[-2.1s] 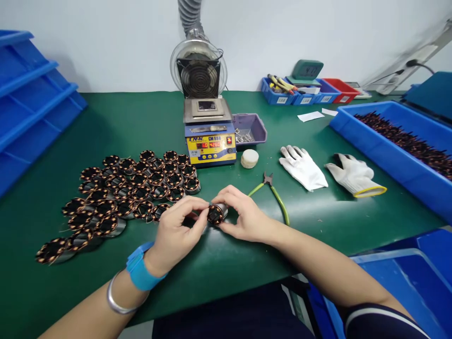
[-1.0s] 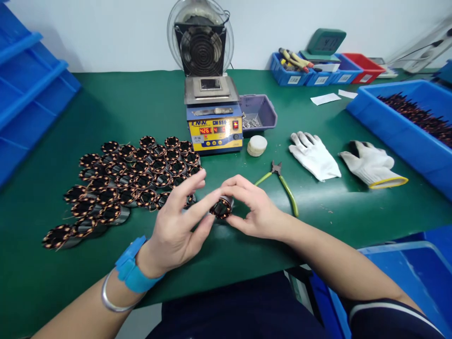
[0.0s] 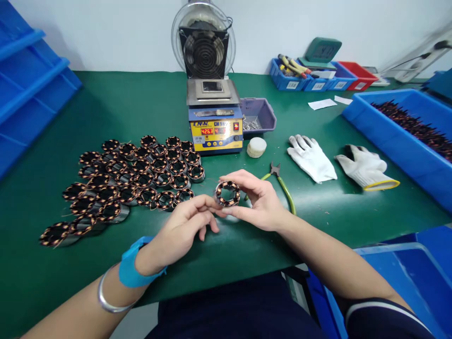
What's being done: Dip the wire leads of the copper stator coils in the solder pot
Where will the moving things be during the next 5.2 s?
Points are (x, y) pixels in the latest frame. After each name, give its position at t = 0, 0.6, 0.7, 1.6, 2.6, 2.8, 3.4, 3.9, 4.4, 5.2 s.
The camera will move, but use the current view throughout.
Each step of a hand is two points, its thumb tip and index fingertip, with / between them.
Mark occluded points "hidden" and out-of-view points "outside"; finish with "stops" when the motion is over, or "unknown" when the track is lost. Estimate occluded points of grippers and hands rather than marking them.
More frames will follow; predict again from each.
copper-wound stator coil: (227, 193) (224, 197) (224, 196) (216, 200) (222, 205) (225, 202) (232, 196) (242, 107) (206, 49) (202, 59)
left hand: (216, 211)/(221, 209) (207, 209)/(213, 197) (213, 213)/(216, 205) (202, 200)/(202, 209) (206, 208)/(206, 220) (192, 210)/(183, 228) (185, 202)/(187, 216) (239, 295)/(260, 243) (235, 256)/(257, 242) (238, 252)/(256, 242)
right hand: (222, 213)/(219, 182) (218, 211)/(217, 185) (218, 211)/(218, 185) (218, 207)/(223, 194) (220, 215)/(218, 203) (222, 210)/(222, 200) (230, 204)/(228, 192) (236, 111)/(235, 102) (211, 61)/(204, 43) (209, 67)/(201, 55)

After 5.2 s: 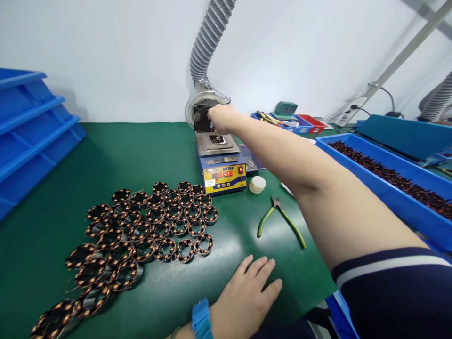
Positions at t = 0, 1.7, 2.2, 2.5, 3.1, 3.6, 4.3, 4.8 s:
copper-wound stator coil: (213, 122) (220, 115) (235, 191) (236, 220) (239, 195) (223, 128) (222, 126) (219, 132)
left hand: (265, 297)/(280, 282) (267, 333)/(281, 285) (248, 247)/(239, 229) (245, 241)/(237, 234) (252, 253)/(245, 236) (257, 266)/(255, 250) stops
right hand: (218, 128)/(211, 119) (219, 123)/(220, 116) (234, 191)/(235, 189) (237, 227)/(233, 214) (238, 201)/(241, 185) (220, 134)/(225, 125) (219, 133)/(223, 122) (218, 136)/(221, 126)

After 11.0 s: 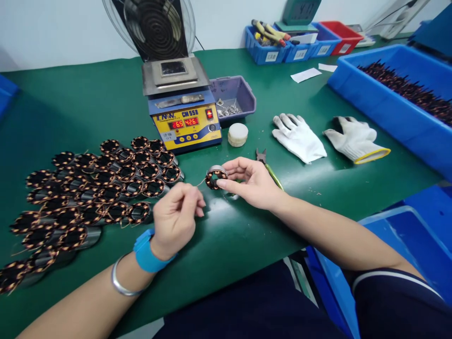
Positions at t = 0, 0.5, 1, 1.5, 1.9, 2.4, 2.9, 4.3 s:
copper-wound stator coil: (216, 177) (216, 176) (224, 169) (223, 114) (168, 8) (165, 30) (165, 9) (179, 37)
left hand: (198, 187)/(200, 204) (187, 178)/(192, 189) (210, 211)/(201, 226) (217, 215)/(219, 215) (227, 289)/(240, 215) (230, 283)/(240, 214) (232, 265)/(236, 205) (230, 259)/(235, 211)
right hand: (213, 188)/(222, 172) (213, 190)/(226, 172) (220, 180)/(234, 165) (213, 120)/(230, 112) (172, 27)/(169, 7) (172, 48)/(165, 24) (165, 24)/(171, 5) (168, 47)/(178, 30)

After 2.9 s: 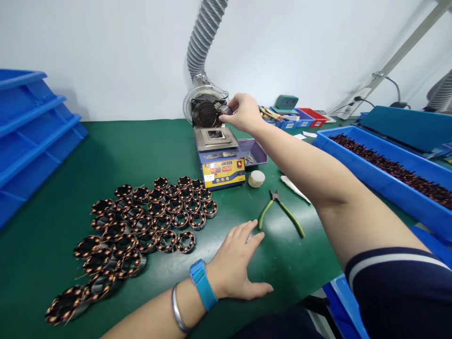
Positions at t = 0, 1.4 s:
right hand: (223, 117)/(228, 110) (217, 124)/(224, 116)

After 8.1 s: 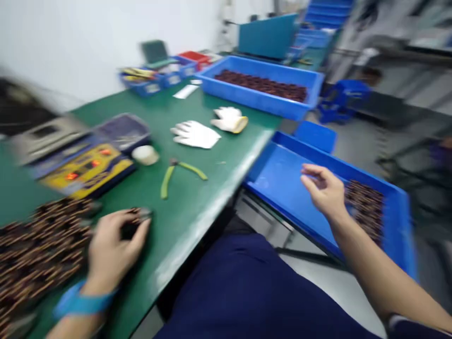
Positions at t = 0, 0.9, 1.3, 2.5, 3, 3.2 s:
copper-wound stator coil: (136, 222) (117, 212) (117, 216) (116, 211) (117, 214) (117, 208)
left hand: (154, 221)/(140, 220) (110, 222)/(106, 215) (103, 225)/(92, 210) (106, 222)/(95, 222) (111, 225)/(108, 230) (115, 223)/(106, 224)
right hand: (300, 177)/(303, 170) (130, 219)/(117, 207) (127, 220)/(114, 208) (117, 218)/(121, 204) (122, 220)/(120, 206) (121, 216)/(120, 202)

